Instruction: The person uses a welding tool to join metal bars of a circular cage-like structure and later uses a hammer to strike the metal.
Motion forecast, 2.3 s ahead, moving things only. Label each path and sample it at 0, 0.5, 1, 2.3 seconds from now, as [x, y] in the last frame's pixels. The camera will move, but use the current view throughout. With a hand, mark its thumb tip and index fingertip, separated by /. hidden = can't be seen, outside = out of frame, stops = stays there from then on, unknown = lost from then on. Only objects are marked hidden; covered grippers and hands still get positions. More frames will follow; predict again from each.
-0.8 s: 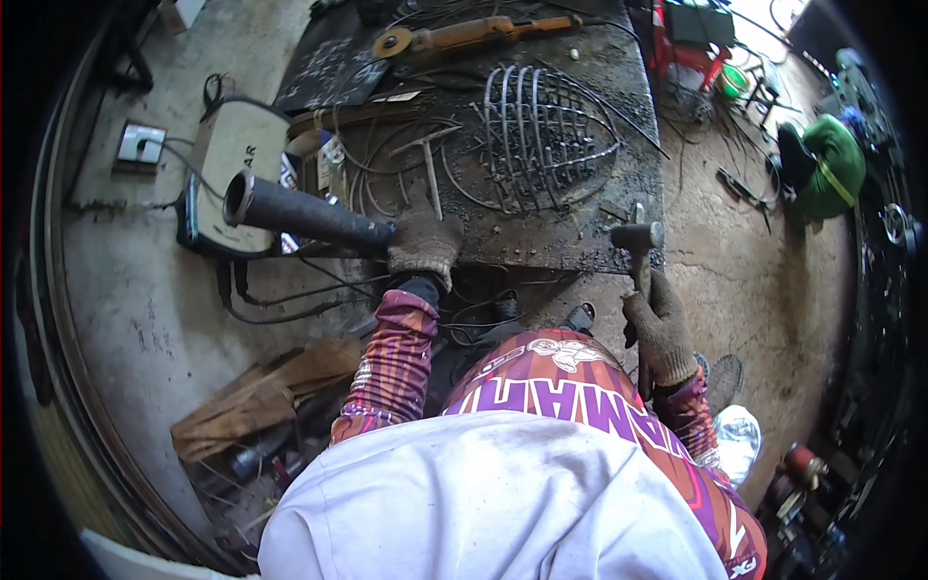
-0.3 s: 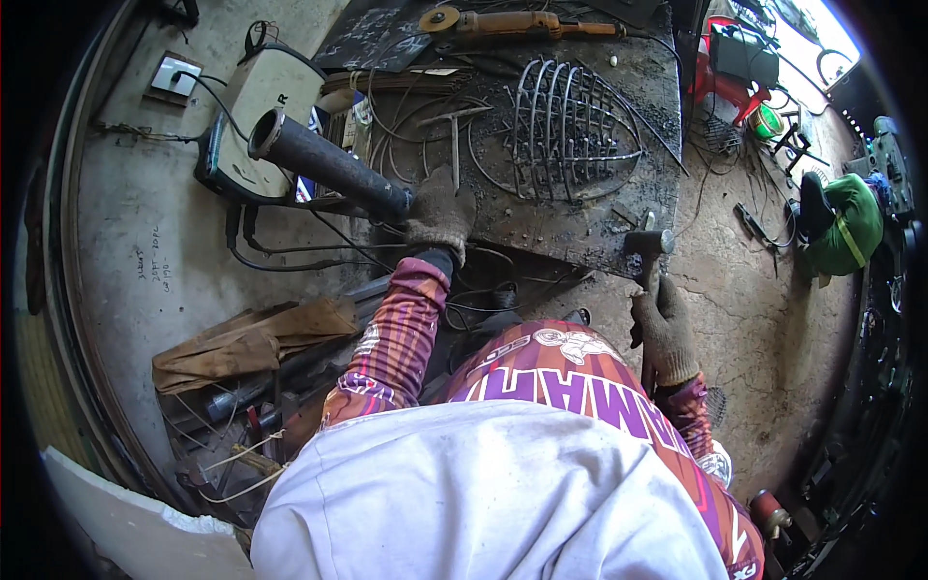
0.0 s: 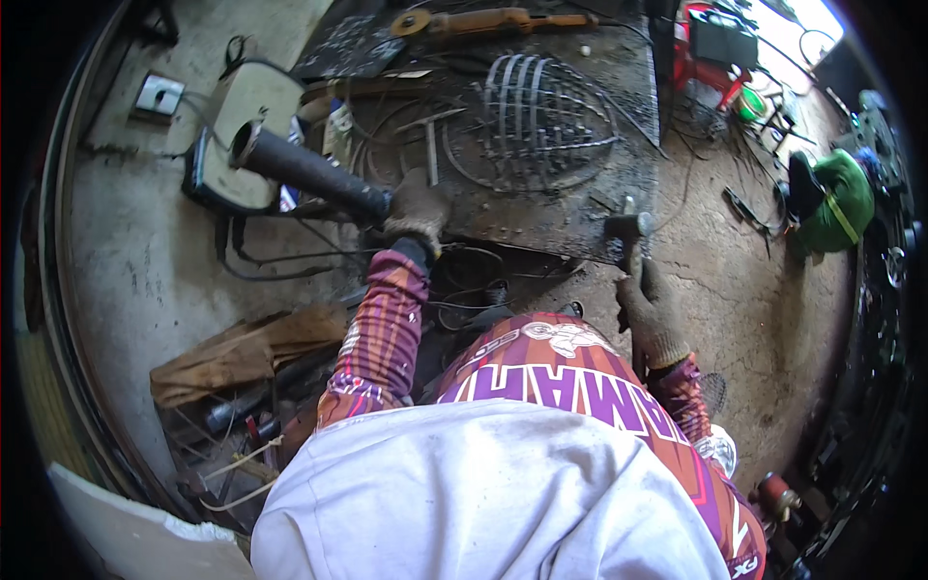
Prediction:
hammer with wooden handle: [632, 248] [618, 241] [611, 238] [723, 358]
dark metal pipe: [313, 174] [311, 181] [309, 182] [550, 289]
left hand: [441, 185]/[428, 184] [420, 197]/[408, 189] [422, 193]/[415, 194] [677, 249]/[680, 234]
right hand: [620, 276]/[618, 272] [613, 274]/[620, 268] [602, 274]/[610, 262] [708, 363]/[707, 370]

